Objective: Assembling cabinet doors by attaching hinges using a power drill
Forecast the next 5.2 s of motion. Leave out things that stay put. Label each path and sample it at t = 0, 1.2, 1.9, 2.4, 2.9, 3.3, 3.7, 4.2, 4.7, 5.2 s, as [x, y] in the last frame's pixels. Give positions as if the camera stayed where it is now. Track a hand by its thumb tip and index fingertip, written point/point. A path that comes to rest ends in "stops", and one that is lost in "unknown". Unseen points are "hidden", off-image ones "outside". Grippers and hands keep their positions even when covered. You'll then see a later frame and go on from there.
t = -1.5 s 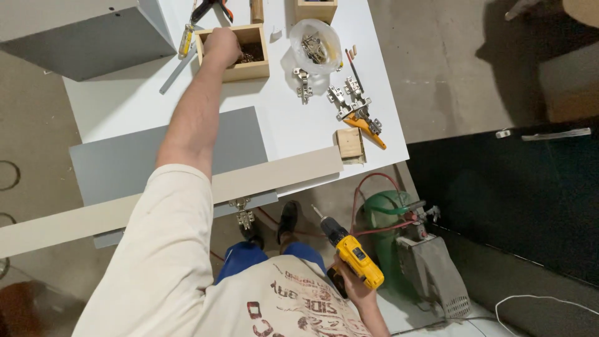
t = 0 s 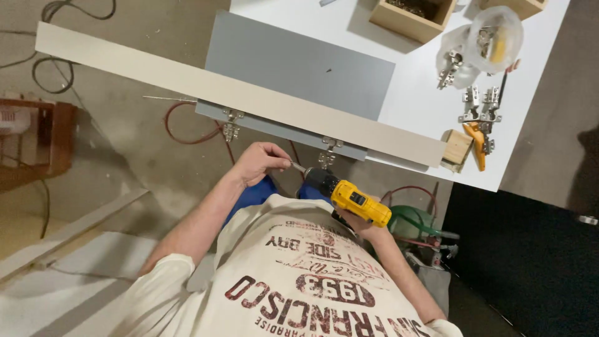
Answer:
yellow cordless drill: [352, 198] [300, 196] [261, 173] [242, 144] [240, 132] [240, 131] [239, 130] [233, 118] [236, 119] [239, 120]
long beige board: [239, 95] [229, 95] [219, 98] stops
small screw: [291, 163] [281, 127] [242, 125] [245, 122] [247, 123] [247, 123] [245, 122] [213, 97] [215, 97] [218, 100]
left hand: [289, 167]/[287, 157] [266, 132]/[279, 105] [238, 124]/[246, 124] [241, 122]/[251, 121] [245, 124]/[254, 121] [246, 126]/[254, 121] [244, 125]/[252, 120] [219, 117]/[222, 90] [206, 103]/[214, 92] [208, 103]/[214, 90]
right hand: [339, 199]/[346, 209] [282, 187]/[273, 202] [251, 179]/[254, 181] [236, 152]/[248, 142] [234, 142]/[247, 131] [233, 140]/[250, 128] [232, 141]/[251, 128] [245, 153]/[265, 147] [257, 158]/[273, 150] [266, 158]/[278, 150]

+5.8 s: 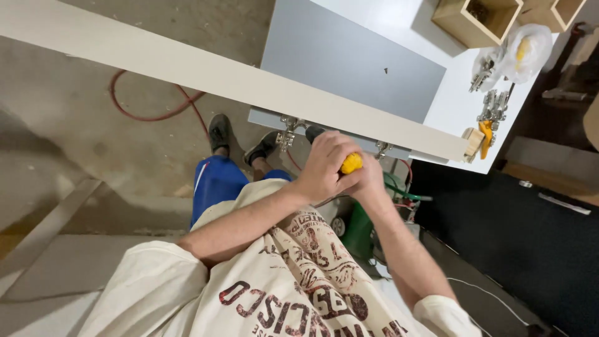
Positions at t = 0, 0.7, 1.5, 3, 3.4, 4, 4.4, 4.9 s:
yellow cordless drill: [334, 152] [360, 212] [346, 196] [308, 152] [309, 152] [306, 136] [309, 136] [313, 137]
small screw: [386, 70] [345, 106] [299, 147] [281, 122] [281, 121] hidden hidden hidden
left hand: [366, 174]/[363, 153] [376, 63]/[375, 65] [291, 143]/[290, 140] [280, 127]/[285, 124] [279, 126]/[284, 124] [333, 162]/[341, 125] [331, 146]/[338, 133] [335, 150]/[343, 132]
right hand: [335, 177]/[345, 161] [347, 214]/[351, 212] [336, 202]/[339, 203] [305, 165]/[311, 160] [308, 163]/[313, 158] [311, 158]/[318, 160] [318, 161]/[325, 159] [330, 159]/[336, 153]

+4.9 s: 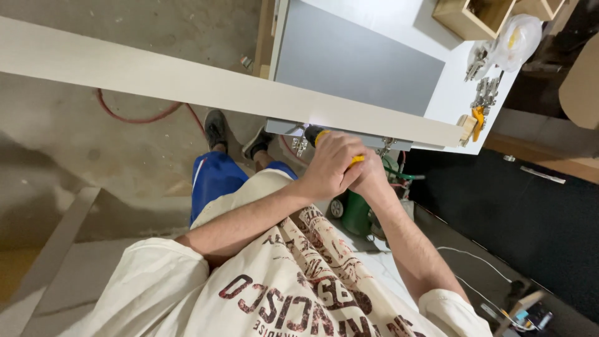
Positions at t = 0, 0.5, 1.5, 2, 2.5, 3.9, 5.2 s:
yellow cordless drill: [331, 146] [349, 201] [390, 216] [403, 205] [478, 146] [481, 136] [481, 136]
long beige board: [239, 92] [239, 92] [443, 1] outside outside outside outside
gray cabinet door with hinges: [353, 77] [353, 77] [353, 77] [353, 77] [353, 77] [342, 84] outside
left hand: [366, 169]/[371, 152] [346, 153]/[352, 124] [446, 45]/outside [521, 11]/outside outside [262, 65]/[247, 78] unknown
right hand: [343, 162]/[348, 155] [324, 199]/[333, 193] [355, 203]/[359, 200] [366, 210]/[371, 209] [443, 142]/[446, 135] [407, 103]/[408, 107] [286, 34]/[233, 36]

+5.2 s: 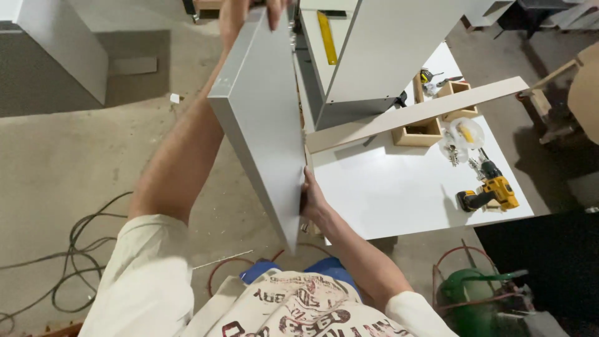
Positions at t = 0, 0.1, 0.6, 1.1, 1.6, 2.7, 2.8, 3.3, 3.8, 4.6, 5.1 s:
gray cabinet door with hinges: [265, 122] [265, 123] [282, 103] [366, 178] [446, 194] [372, 203] [373, 202] [381, 202] stops
wooden sanding block: hidden hidden hidden hidden hidden hidden hidden hidden [479, 191] [391, 287] [407, 275]
right hand: [305, 171]/[283, 184] [305, 169]/[279, 177] [332, 179]/[311, 168] [436, 273]/[422, 262] [464, 303]/[460, 302] [406, 275]/[398, 274] [407, 273]/[399, 271] [441, 269]/[441, 273] [465, 191]/[481, 192] [376, 292]/[388, 288] [390, 281]/[403, 278]

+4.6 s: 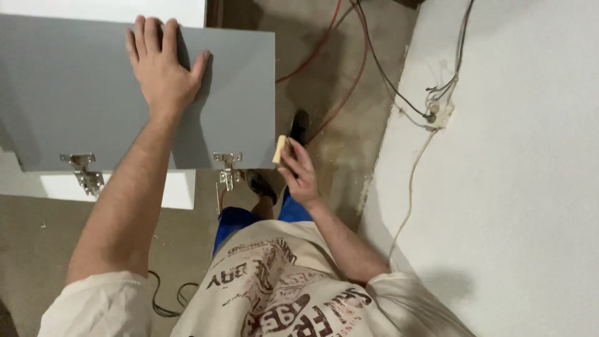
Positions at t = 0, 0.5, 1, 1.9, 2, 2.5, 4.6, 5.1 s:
wooden sanding block: [281, 150] [275, 112] [273, 150] [273, 154] [269, 118] [276, 62] [267, 53] outside
left hand: [206, 51]/[173, 21] [206, 50]/[173, 19] [205, 51]/[173, 25] [206, 53]/[178, 32] stops
right hand: [282, 165]/[283, 148] [277, 133]/[278, 116] [275, 159]/[271, 146] [275, 160]/[274, 141] [278, 129]/[267, 112] [278, 91]/[283, 69] [273, 70]/[273, 49] outside

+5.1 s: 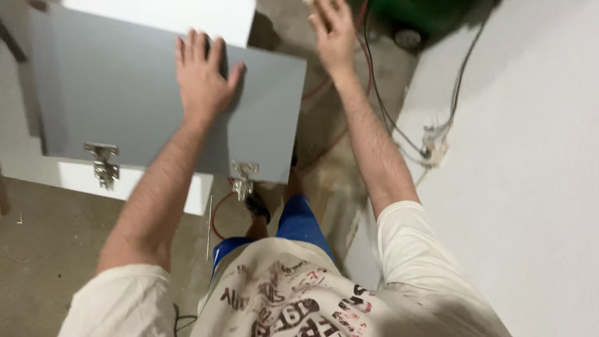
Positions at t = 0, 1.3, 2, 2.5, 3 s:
wooden sanding block: [311, 4] outside hidden hidden hidden
orange scraper: hidden outside [331, 119] [283, 207] [282, 197]
right hand: [313, 17]/outside outside [329, 125]/[326, 130] [283, 207]/[280, 214] [282, 194]/[279, 200]

